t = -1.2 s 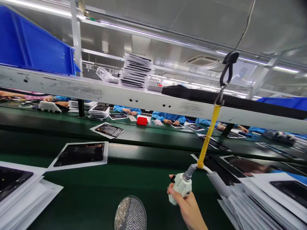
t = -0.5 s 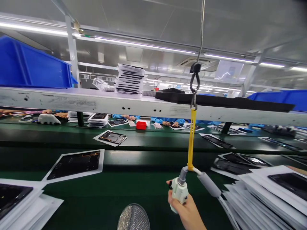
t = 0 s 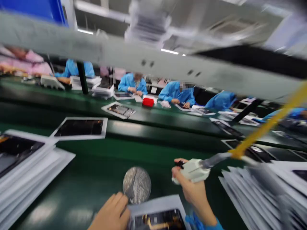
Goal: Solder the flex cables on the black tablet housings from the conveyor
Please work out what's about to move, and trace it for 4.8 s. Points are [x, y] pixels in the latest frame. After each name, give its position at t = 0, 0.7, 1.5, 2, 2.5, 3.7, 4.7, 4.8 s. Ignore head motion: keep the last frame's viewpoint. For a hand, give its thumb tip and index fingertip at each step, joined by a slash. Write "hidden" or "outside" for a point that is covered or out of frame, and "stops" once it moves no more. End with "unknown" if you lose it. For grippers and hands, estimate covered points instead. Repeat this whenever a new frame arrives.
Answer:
white electric screwdriver: [193, 172] [161, 178] [158, 185] [184, 202] [183, 204] [171, 203] [160, 182] [159, 182]
right hand: [175, 165]/[178, 160] [140, 183]/[142, 174] [140, 188]/[140, 176] [157, 203]/[159, 192] [156, 206]/[158, 192] [150, 208]/[151, 194] [141, 185]/[142, 175] [140, 185]/[142, 176]

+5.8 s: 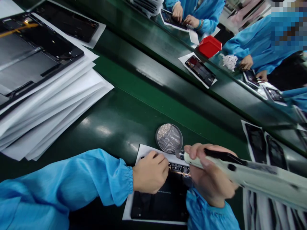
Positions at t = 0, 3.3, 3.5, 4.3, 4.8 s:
white electric screwdriver: [249, 176] hidden hidden [247, 171] [267, 184]
black tablet housing on white sheet: [160, 192] [238, 98] [243, 95] outside outside
left hand: [166, 177]/[165, 167] [191, 65]/[186, 67] [186, 87]/[184, 83] [204, 133]/[200, 131] [205, 134]/[201, 131]

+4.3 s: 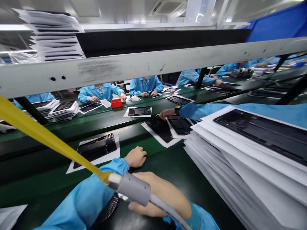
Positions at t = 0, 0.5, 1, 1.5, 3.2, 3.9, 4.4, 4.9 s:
white electric screwdriver: [120, 188] [121, 191] [142, 179] [147, 173] [157, 152] [149, 164] [106, 198] [92, 201]
black tablet housing on white sheet: [181, 125] [181, 125] [181, 125] [174, 126] [128, 229] outside outside outside
left hand: [145, 158]/[144, 158] [146, 157]/[145, 156] [168, 145]/[165, 140] [166, 137]/[163, 136] [111, 180]/[116, 167] outside outside outside
right hand: [130, 212]/[134, 196] [128, 213]/[138, 196] [140, 202]/[144, 185] [148, 189]/[150, 177] [143, 156]/[149, 152] [134, 168]/[140, 160] [94, 205]/[94, 194] [91, 210]/[86, 199]

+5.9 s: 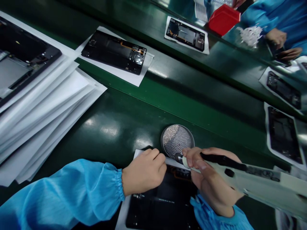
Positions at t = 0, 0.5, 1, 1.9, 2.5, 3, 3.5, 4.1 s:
white electric screwdriver: [247, 179] [302, 228] outside [266, 213] [263, 211] hidden hidden [240, 161]
left hand: [164, 166]/[160, 167] [169, 167]/[166, 168] [171, 168]/[166, 167] [168, 177]/[163, 174] [168, 178]/[163, 175] [139, 160]/[137, 148] [169, 175]/[169, 167] [169, 182]/[171, 169]
right hand: [197, 160]/[207, 153] [232, 187]/[248, 179] [214, 183]/[226, 176] [201, 179]/[212, 171] [200, 179]/[208, 173] unknown

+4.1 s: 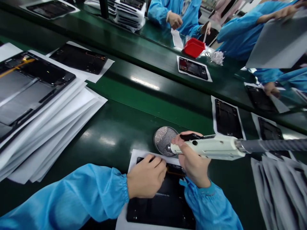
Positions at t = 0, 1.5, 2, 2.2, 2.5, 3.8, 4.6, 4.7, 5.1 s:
white electric screwdriver: [209, 147] [217, 172] [213, 172] [211, 172] [207, 170] outside outside outside outside
black tablet housing on white sheet: [161, 196] [161, 196] [161, 196] [161, 196] [161, 196] [147, 90] [133, 86] stops
black tablet housing on white sheet: [228, 119] [228, 119] [228, 119] [228, 119] [228, 119] [228, 119] [251, 108] [244, 110] [255, 153]
left hand: [164, 178]/[165, 167] [162, 175]/[160, 170] [163, 175]/[160, 170] [163, 175]/[161, 170] [161, 174]/[159, 168] [161, 68]/[159, 64] [184, 111]/[183, 113] [191, 110]/[189, 105] [189, 140]/[182, 120]
right hand: [178, 140]/[183, 135] [181, 160]/[185, 153] unknown

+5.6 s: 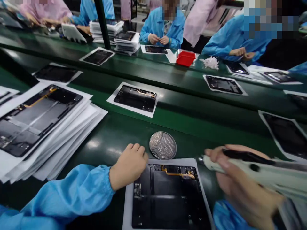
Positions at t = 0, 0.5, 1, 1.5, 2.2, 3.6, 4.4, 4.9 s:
white electric screwdriver: [261, 174] [197, 145] [194, 145] [191, 143] [208, 168] [201, 168] [197, 151] [194, 151]
black tablet housing on white sheet: [168, 196] [159, 199] stops
left hand: [141, 160]/[143, 162] [154, 167]/[154, 167] [155, 168]/[154, 168] [153, 167]/[153, 167] [161, 168]/[158, 169] [163, 179]/[159, 176] [163, 178]/[164, 173] [163, 175]/[163, 171]
right hand: [220, 158]/[232, 149] [170, 143]/[173, 137] [169, 143]/[171, 137] [166, 143]/[170, 138] [177, 160]/[180, 153] [170, 162]/[174, 157] [169, 148]/[173, 141] [168, 148]/[172, 142]

